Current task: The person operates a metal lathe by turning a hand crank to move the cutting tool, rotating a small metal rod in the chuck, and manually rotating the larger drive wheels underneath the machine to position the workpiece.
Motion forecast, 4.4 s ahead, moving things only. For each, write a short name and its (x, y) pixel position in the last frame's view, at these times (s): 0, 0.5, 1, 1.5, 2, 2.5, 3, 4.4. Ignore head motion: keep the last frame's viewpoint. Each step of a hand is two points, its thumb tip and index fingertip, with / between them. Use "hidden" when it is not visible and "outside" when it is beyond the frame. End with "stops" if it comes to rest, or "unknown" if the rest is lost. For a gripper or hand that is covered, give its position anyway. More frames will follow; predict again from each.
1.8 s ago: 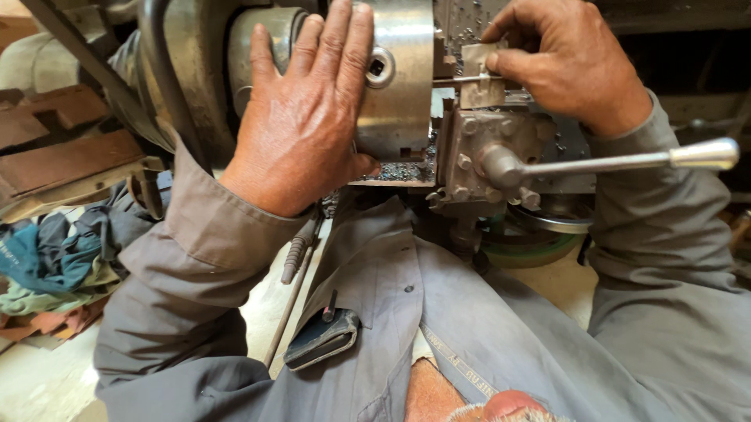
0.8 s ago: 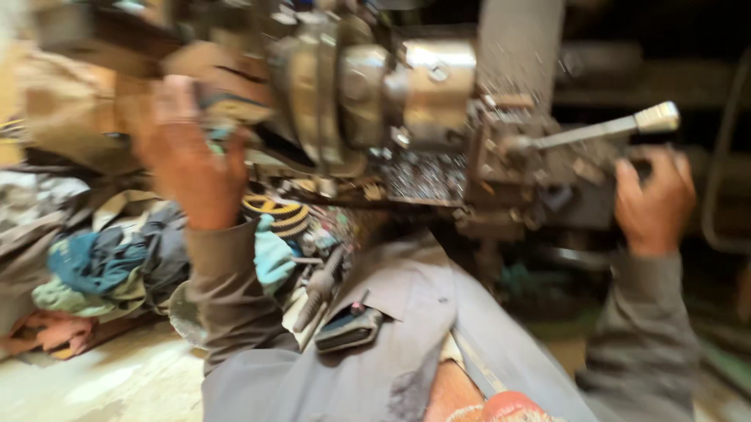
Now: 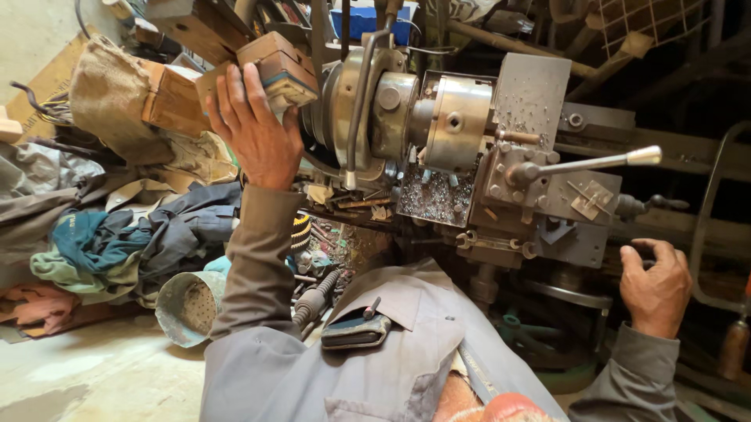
large steel handwheel with crank: (566, 292) (559, 291) (582, 302) (582, 295) (572, 302) stops
small steel handwheel with dial: (482, 299) (482, 299) (490, 325) stops
left hand: (300, 103)/(243, 66) (440, 279)/(440, 271) (467, 321)/(476, 314) (470, 317)/(471, 311) (467, 316)/(469, 313) (465, 314)/(468, 310) (465, 314)/(468, 307) (467, 310)/(475, 302)
right hand: (628, 254)/(638, 252) (588, 292)/(602, 288) (565, 285)/(621, 304) (583, 283)/(632, 304) (604, 287)/(618, 291) (607, 282)/(598, 280) (606, 282)/(601, 282) (548, 291)/(571, 294)

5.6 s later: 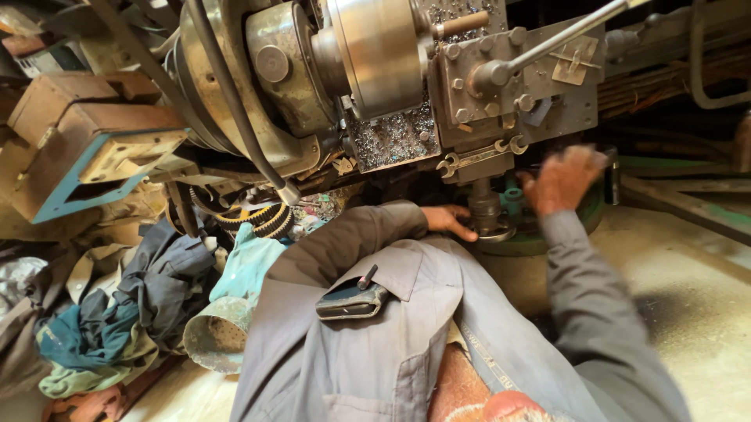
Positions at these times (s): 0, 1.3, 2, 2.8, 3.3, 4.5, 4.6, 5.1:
left hand: (472, 238)/(469, 218) (469, 241)/(469, 220) (467, 244)/(468, 222) (481, 243)/(467, 221) (466, 246)/(474, 214) (501, 260)/(510, 269) (496, 261)/(505, 275) (481, 242)/(489, 247)
right hand: (525, 176)/(558, 158) (598, 145)/(601, 139) (599, 144)/(592, 147) (552, 177)/(571, 165) (526, 177)/(546, 180) (601, 185)/(630, 168) (592, 186)/(629, 169) (570, 178)/(623, 165)

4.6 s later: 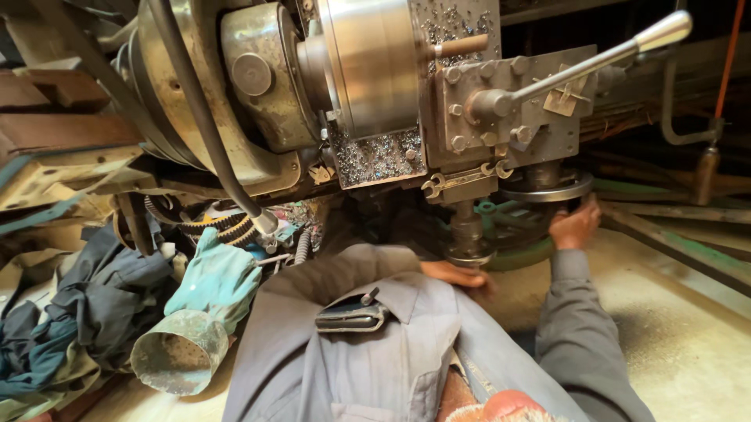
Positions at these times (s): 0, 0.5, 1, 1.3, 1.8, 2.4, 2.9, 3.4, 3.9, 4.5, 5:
left hand: (475, 276)/(483, 290) (460, 257)/(467, 261) (498, 264)/(516, 265) (483, 264)/(493, 266) (462, 266)/(470, 273) (493, 265)/(499, 268) (501, 262)/(497, 259) (499, 262)/(496, 255) (497, 261)/(493, 252) (494, 260)/(492, 247) (494, 260)/(493, 245)
right hand: (562, 204)/(595, 189) (542, 195)/(590, 185) (483, 202)/(496, 189) (566, 217)/(583, 207) (488, 195)/(504, 188) (507, 210)/(511, 206) (517, 211)/(530, 202) (533, 199)/(552, 186) (518, 200)/(539, 190) (517, 199)/(538, 196) (515, 196)/(532, 197)

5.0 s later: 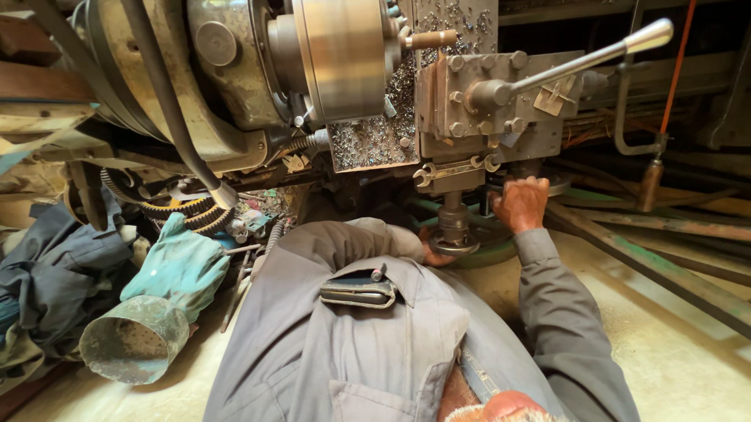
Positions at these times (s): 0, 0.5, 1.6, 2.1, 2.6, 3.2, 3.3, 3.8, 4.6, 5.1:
small metal gauge block with pin: (554, 94) (554, 94) (554, 94) (554, 94) (561, 62) (482, 4) (470, 9) (468, 7) outside (468, 2)
large steel handwheel with crank: (528, 188) (535, 186) (533, 168) stops
small steel handwheel with dial: (454, 243) (457, 225) stops
left hand: (468, 256)/(467, 242) (429, 244)/(424, 241) (101, 98)/(4, 60) (152, 86)/(85, 53) (264, 72)/(214, 36) (256, 69)/(214, 40) (253, 70)/(212, 39) (249, 68)/(209, 39) (251, 70)/(211, 42) (391, 91)/(354, 41)
right hand: (492, 194)/(508, 196) (496, 192)/(505, 195) (483, 167)/(487, 163) (545, 97)/(564, 71) (558, 61)/(576, 46) outside outside outside outside outside

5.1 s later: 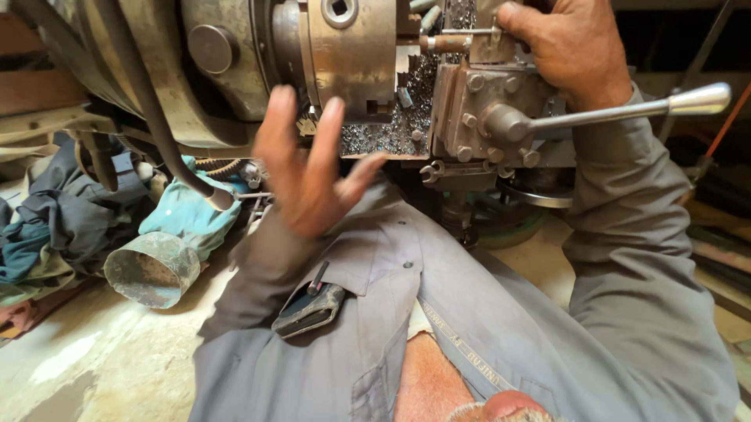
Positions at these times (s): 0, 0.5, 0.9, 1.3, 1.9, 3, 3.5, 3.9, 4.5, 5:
small metal gauge block with pin: (493, 32) (487, 40) (484, 36) (483, 35) (486, 34) (484, 35) (504, 28) (599, 121) (596, 140) (596, 140)
round steel lathe chuck: (350, 56) (348, 56) (348, 54) (346, 51) (348, 50) (347, 53) (346, 54) (329, 148) stops
left hand: (375, 152)/(326, 107) (395, 92)/(351, 43) (391, 88)/(364, 40) (392, 80)/(377, 14) (391, 81)/(379, 5) (392, 83)/(380, 4) (392, 82)/(373, 14) (345, 176)/(270, 125) (24, 176)/outside (9, 179)/outside
right hand: (505, 12)/(506, 21) (497, 21)/(490, 19) (492, 15)/(488, 9) (490, 13)/(488, 10) (492, 10)/(492, 10) (489, 14)/(485, 3) (532, 6)/outside (625, 111)/(630, 99) (644, 135)/(663, 127) (659, 189)/(676, 179)

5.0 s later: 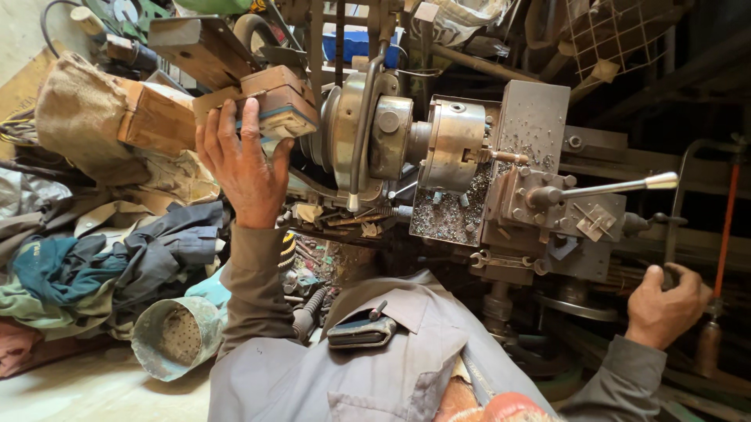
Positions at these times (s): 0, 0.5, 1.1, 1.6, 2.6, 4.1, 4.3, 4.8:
small steel handwheel with dial: (498, 328) (498, 328) (498, 328) (498, 328) (494, 343) stops
left hand: (289, 141)/(252, 103) (292, 128)/(246, 103) (403, 199)/(387, 178) (473, 318)/(479, 307) (483, 338)/(479, 334) (479, 333)/(479, 329) stops
right hand: (656, 283)/(665, 276) (650, 298)/(659, 294) (611, 323)/(622, 327) (573, 301)/(626, 325) (603, 306)/(630, 313) (606, 296)/(600, 298) stops

